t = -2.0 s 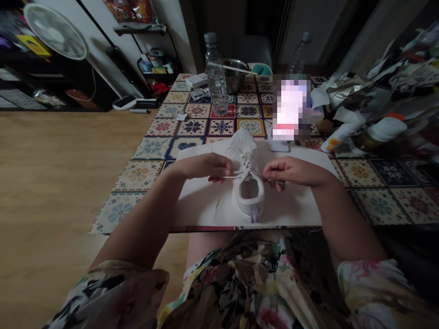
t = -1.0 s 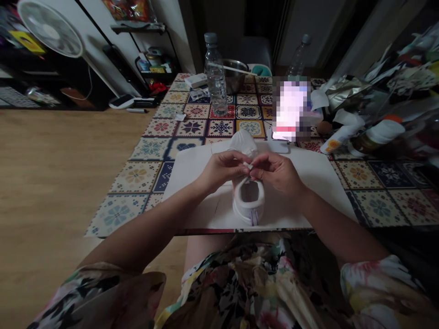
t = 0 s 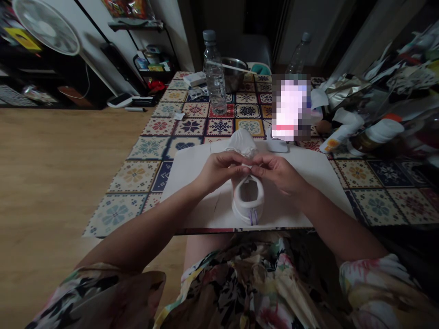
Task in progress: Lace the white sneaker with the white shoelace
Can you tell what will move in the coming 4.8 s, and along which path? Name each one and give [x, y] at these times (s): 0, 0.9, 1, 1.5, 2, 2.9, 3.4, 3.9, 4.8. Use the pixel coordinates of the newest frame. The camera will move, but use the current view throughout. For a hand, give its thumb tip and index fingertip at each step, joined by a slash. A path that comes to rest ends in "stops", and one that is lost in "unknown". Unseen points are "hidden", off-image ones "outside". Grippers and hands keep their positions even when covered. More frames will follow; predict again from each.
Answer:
white shoelace: [248, 169] [248, 171] [247, 172] [244, 170] [247, 173] [250, 179] [248, 174] [248, 171] [250, 169]
left hand: [252, 171]/[249, 167] [251, 169]/[242, 169] [249, 166]/[240, 168] [241, 158]/[236, 161] [248, 181]/[247, 174] [250, 182]/[246, 178] [251, 181]/[247, 179] [188, 122]/[215, 142] [255, 178]/[246, 176]
right hand: [248, 169]/[247, 170] [253, 172]/[255, 175] [253, 176]/[256, 178] [250, 187]/[256, 188] [257, 181]/[261, 188] [255, 178]/[254, 177] [253, 181]/[254, 178] [327, 126]/[304, 141] [252, 175]/[252, 181]

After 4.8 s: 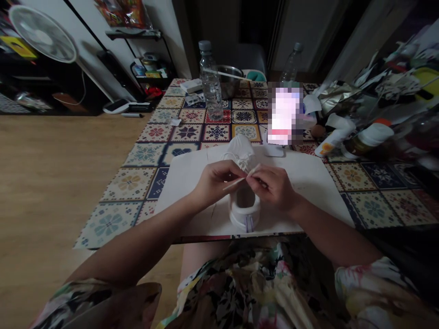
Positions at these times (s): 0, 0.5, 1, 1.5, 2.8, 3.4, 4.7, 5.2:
left hand: [251, 184]/[243, 182] [248, 180]/[246, 182] [246, 172]/[239, 172] [248, 173]/[239, 173] [229, 172]/[225, 181] [226, 193]/[224, 188] [251, 179]/[244, 173] [250, 175]/[244, 170]
right hand: [248, 181]/[249, 187] [252, 177]/[251, 176] [246, 181]/[246, 175] [249, 181]/[243, 177] [261, 174]/[268, 189] [267, 188]/[269, 188] [246, 174]/[249, 174] [247, 174]/[246, 172]

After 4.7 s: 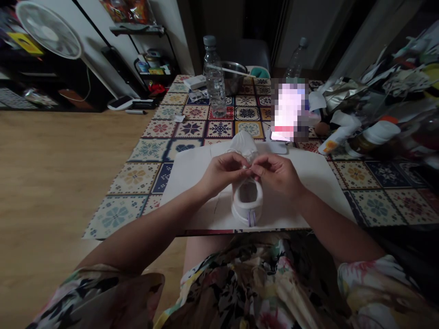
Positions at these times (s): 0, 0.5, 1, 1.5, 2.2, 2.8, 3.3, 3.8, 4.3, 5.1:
left hand: [254, 174]/[247, 169] [253, 170]/[247, 165] [253, 169]/[248, 167] [244, 162]/[240, 163] [245, 166]/[238, 162] [248, 184]/[246, 176] [251, 184]/[244, 178] stops
right hand: [249, 169]/[252, 170] [250, 169]/[249, 167] [249, 171]/[250, 168] [251, 182]/[253, 184] [251, 179]/[253, 179] [256, 182]/[261, 189] [254, 183]/[254, 179] stops

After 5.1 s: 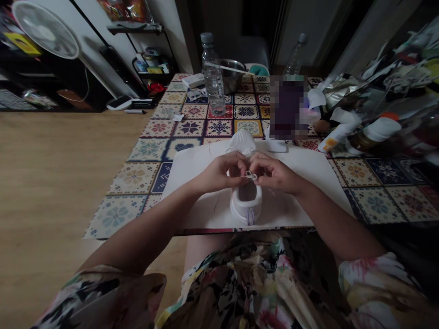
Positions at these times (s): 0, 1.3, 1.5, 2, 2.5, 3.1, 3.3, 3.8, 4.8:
white shoelace: [250, 175] [249, 171] [251, 173] [248, 168] [248, 169] [248, 165] [248, 169] stops
left hand: [249, 183]/[244, 178] [254, 180]/[253, 166] [253, 173]/[246, 174] [254, 176]/[247, 172] [252, 170]/[243, 168] [212, 129]/[211, 141] [212, 127]/[203, 140] [235, 174]/[225, 176] [239, 172]/[238, 175]
right hand: [253, 182]/[255, 180] [253, 165]/[254, 168] [246, 181]/[251, 178] [253, 171]/[250, 171] [250, 174]/[248, 173] [307, 137]/[298, 148] [323, 135]/[313, 149] [290, 202]/[291, 205] [266, 173]/[258, 173]

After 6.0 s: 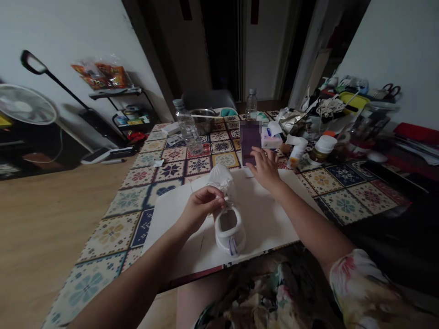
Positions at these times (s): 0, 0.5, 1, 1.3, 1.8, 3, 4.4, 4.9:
left hand: [227, 200]/[220, 200] [227, 202]/[221, 201] [228, 204]/[222, 204] [228, 205]/[222, 206] [227, 200]/[225, 197] [226, 195]/[222, 199] [229, 213]/[225, 210] [229, 211]/[222, 209]
right hand: [248, 161]/[250, 155] [223, 202]/[227, 207] [225, 195]/[227, 198] [224, 196]/[231, 195] [227, 198]/[226, 199] [228, 218]/[230, 222] [238, 183]/[238, 181] [233, 209]/[234, 207]

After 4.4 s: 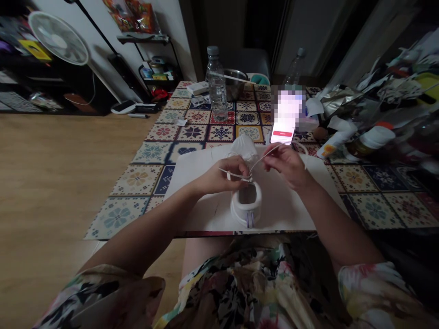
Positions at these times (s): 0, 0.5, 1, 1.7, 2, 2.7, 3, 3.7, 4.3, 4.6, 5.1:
left hand: [249, 186]/[245, 182] [249, 184]/[242, 180] [249, 182]/[245, 180] [225, 154]/[221, 166] [218, 156]/[216, 159] [256, 175]/[249, 169] [255, 177]/[247, 174] [253, 183]/[247, 181] [251, 170]/[236, 168] [224, 142]/[215, 140] [234, 171]/[235, 172]
right hand: [267, 158]/[266, 155] [254, 183]/[256, 182] [252, 182]/[254, 181] [294, 145]/[289, 157] [292, 141]/[287, 147] [248, 181]/[245, 178] [254, 165]/[255, 168] [251, 166]/[258, 157] [246, 177]/[250, 178] [286, 160]/[292, 173] [298, 176]/[305, 182]

